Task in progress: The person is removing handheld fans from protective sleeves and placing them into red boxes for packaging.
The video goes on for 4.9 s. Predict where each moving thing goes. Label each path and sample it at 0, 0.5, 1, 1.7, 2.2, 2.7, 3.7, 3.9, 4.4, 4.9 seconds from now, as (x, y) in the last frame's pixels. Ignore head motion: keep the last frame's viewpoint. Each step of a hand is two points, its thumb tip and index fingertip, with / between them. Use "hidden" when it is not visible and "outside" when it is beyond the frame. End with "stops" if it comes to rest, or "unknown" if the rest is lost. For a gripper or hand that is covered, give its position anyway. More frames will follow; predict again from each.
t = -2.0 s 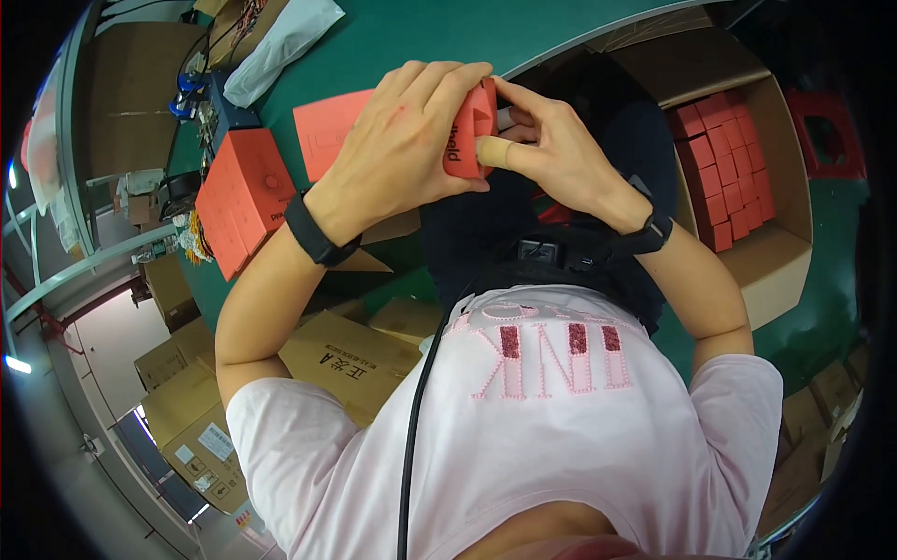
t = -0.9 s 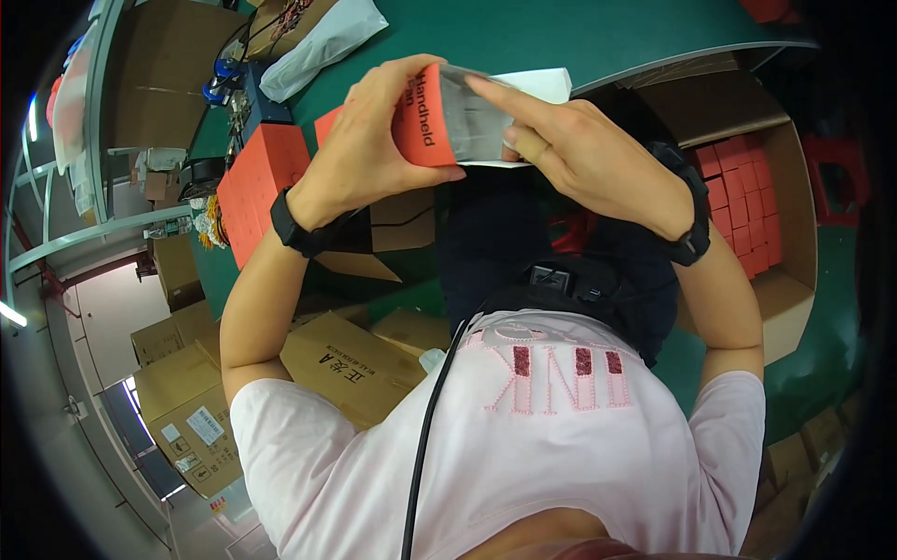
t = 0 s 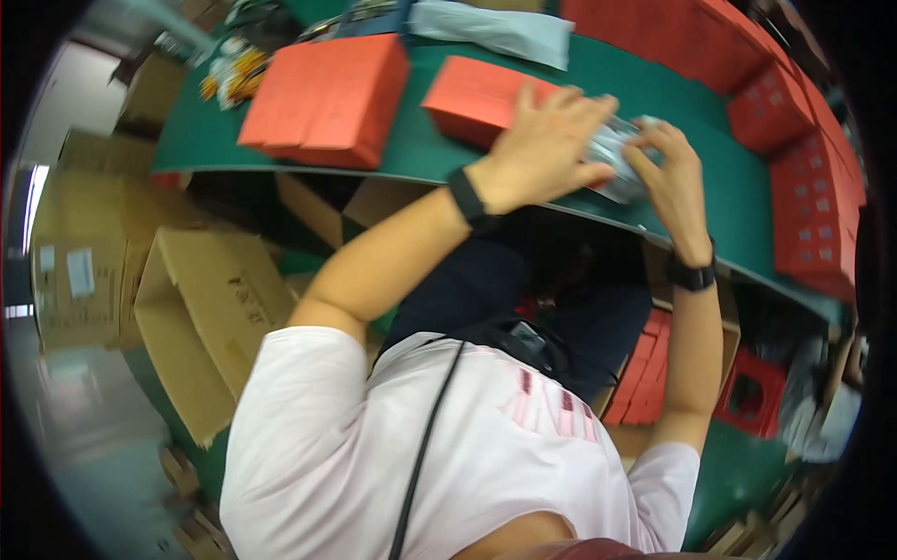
white protective sleeve: (614, 148) (628, 49) (650, 143) (673, 192) (657, 185) (673, 205) (715, 213) (693, 179) (682, 406) (635, 169)
grey handheld fan: (614, 148) (628, 49) (646, 146) (678, 250) (650, 256) (662, 269) (709, 244) (693, 179) (679, 402) (635, 167)
left hand: (606, 175)/(606, 103) (653, 89)/outside (602, 50)/(648, 77) (658, 57)/(661, 89) (656, 120)/(670, 129) (677, 127)/(698, 140) (712, 244)/(718, 245) (677, 145)/(707, 155) (615, 362)/(665, 356) (524, 155)/(569, 60)
right hand: (628, 146)/(634, 140) (662, 34)/outside (654, 247)/(671, 218) (661, 303)/(669, 244) (655, 290)/(633, 264) (662, 310)/(646, 260) (666, 278)/(712, 252) (704, 345)/(784, 390) (628, 336)/(620, 313) (656, 213)/(649, 163)

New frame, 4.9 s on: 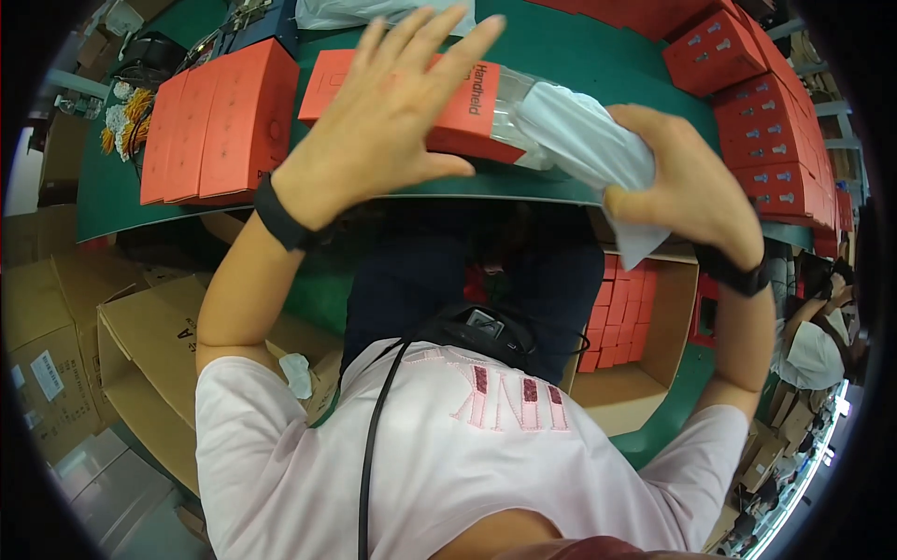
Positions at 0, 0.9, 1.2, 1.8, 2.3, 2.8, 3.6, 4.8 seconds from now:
red Handheld Fan box: (406, 101) (405, 102) (407, 100) (407, 98) (458, 78) (577, 91) (577, 92) hidden
clear plastic tray: (526, 118) (526, 118) (526, 118) (546, 126) (669, 93) (594, 57) hidden hidden
white protective sleeve: (589, 147) (597, 141) (565, 122) (540, 120) (656, 83) hidden hidden hidden
grey handheld fan: (589, 144) (594, 137) (561, 120) (540, 120) (656, 83) hidden hidden hidden
left hand: (457, 145)/(503, 31) (447, 141)/(468, 55) (450, 142)/(473, 56) (450, 138)/(470, 49) (531, 129)/outside (629, 139)/outside (614, 146)/(540, 3) (228, 230)/(199, 215)
right hand: (618, 197)/(603, 137) (609, 119)/(628, 128) (561, 101)/(583, 97) (549, 178)/(551, 113) (745, 160)/(760, 95) (645, 135)/(629, 65) (593, 92)/(595, 34) (377, 145)/(293, 43)

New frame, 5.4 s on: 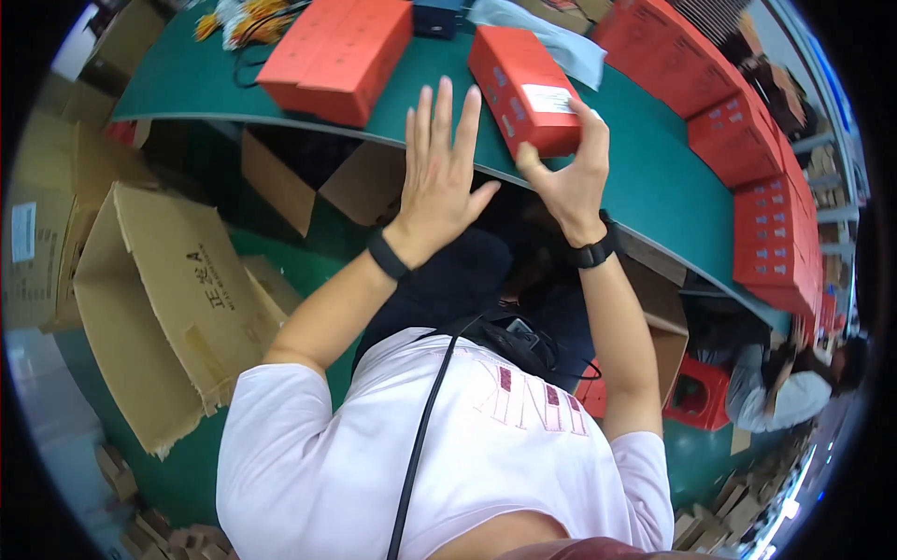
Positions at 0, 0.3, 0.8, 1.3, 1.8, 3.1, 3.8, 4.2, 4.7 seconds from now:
red Handheld Fan box: (524, 90) (598, 140) (602, 158) (584, 165) (564, 165) (572, 147) (552, 127) (544, 103) (515, 93)
clear plastic tray: hidden hidden hidden hidden hidden (600, 186) (603, 160) (604, 160) (620, 179)
white protective sleeve: hidden hidden hidden hidden hidden hidden (588, 156) (593, 154) (632, 119)
grey handheld fan: hidden hidden hidden hidden hidden hidden (588, 156) (593, 154) (632, 119)
left hand: (492, 184)/(476, 90) (597, 186)/(647, 118) (604, 211)/(643, 165) (579, 213)/(639, 192) (564, 204)/(614, 177) (544, 196)/(613, 138) (545, 176)/(602, 120) (585, 171)/(608, 110) (606, 170)/(623, 82)
right hand: (530, 141)/(575, 97) (658, 164)/(618, 180) (645, 194)/(630, 180) (604, 216)/(609, 177) (606, 209)/(603, 183) (615, 229)/(607, 208) (616, 172)/(619, 169) (616, 157)/(624, 142) (663, 87)/(672, 92)

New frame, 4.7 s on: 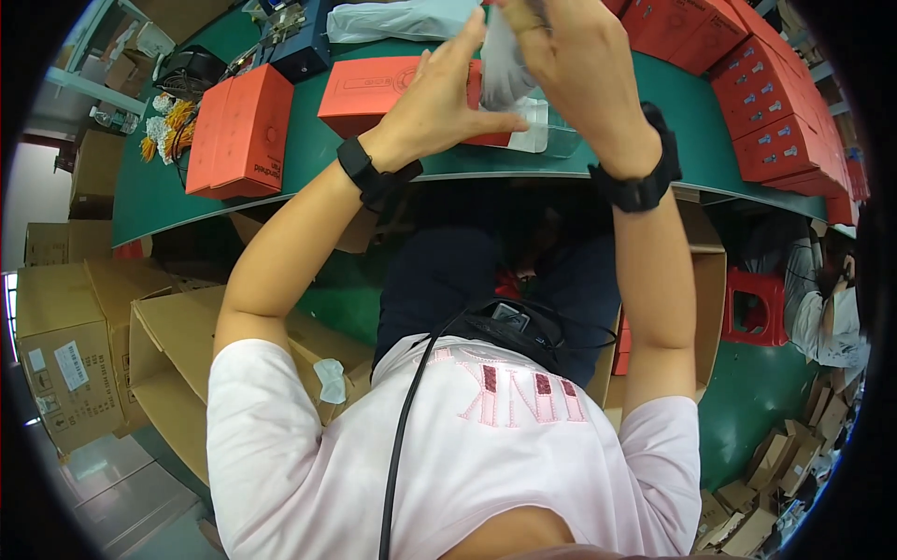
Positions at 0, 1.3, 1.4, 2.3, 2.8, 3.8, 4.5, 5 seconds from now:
white protective sleeve: (507, 59) (539, 119) (551, 122) (551, 106) (573, 101) (517, 112) (593, 89) (628, 100)
grey handheld fan: (507, 59) (568, 182) (574, 186) (574, 164) (586, 170) (578, 204) (614, 150) (635, 141)
left hand: (519, 126)/(494, 20) (467, 10)/(481, 33) (479, 7)/(500, 22) (518, 2)/(543, 18) outside/(560, 10) outside/(522, 7) (638, 184)/(627, 144) (591, 149)/(550, 90)
right hand: (507, 4)/(522, 3) (570, 191)/(546, 189) (590, 180)/(550, 192) (610, 170)/(563, 188) (609, 192)/(565, 182) (605, 245)/(578, 183) (586, 198)/(627, 141) (637, 205)/(642, 162)

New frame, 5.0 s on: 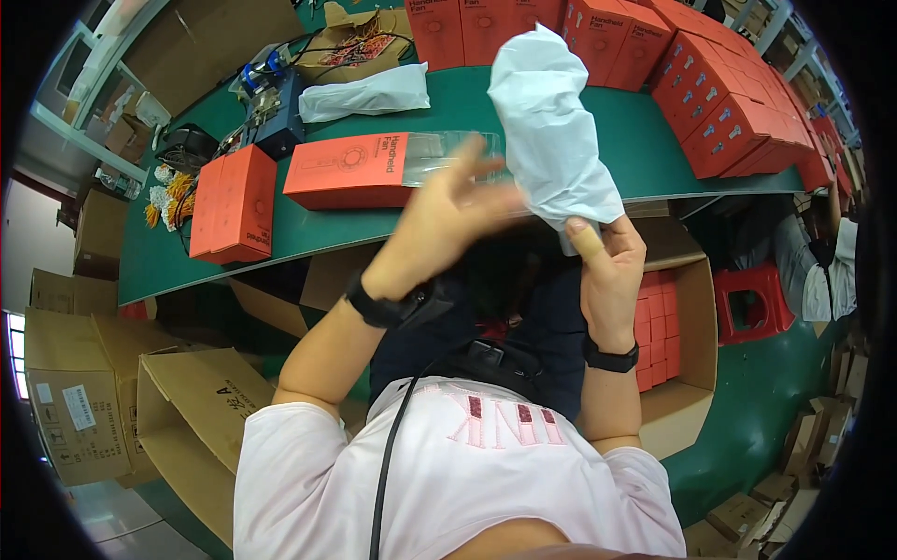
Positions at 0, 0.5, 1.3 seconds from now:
white protective sleeve: (551, 133) (533, 157) (484, 183)
grey handheld fan: (563, 168) (547, 177) (497, 195)
left hand: (512, 184)/(484, 140) (548, 241)/(553, 196) (479, 145)/(506, 143)
right hand: (573, 225)/(576, 186) (587, 234)/(574, 187) (574, 246)/(573, 202)

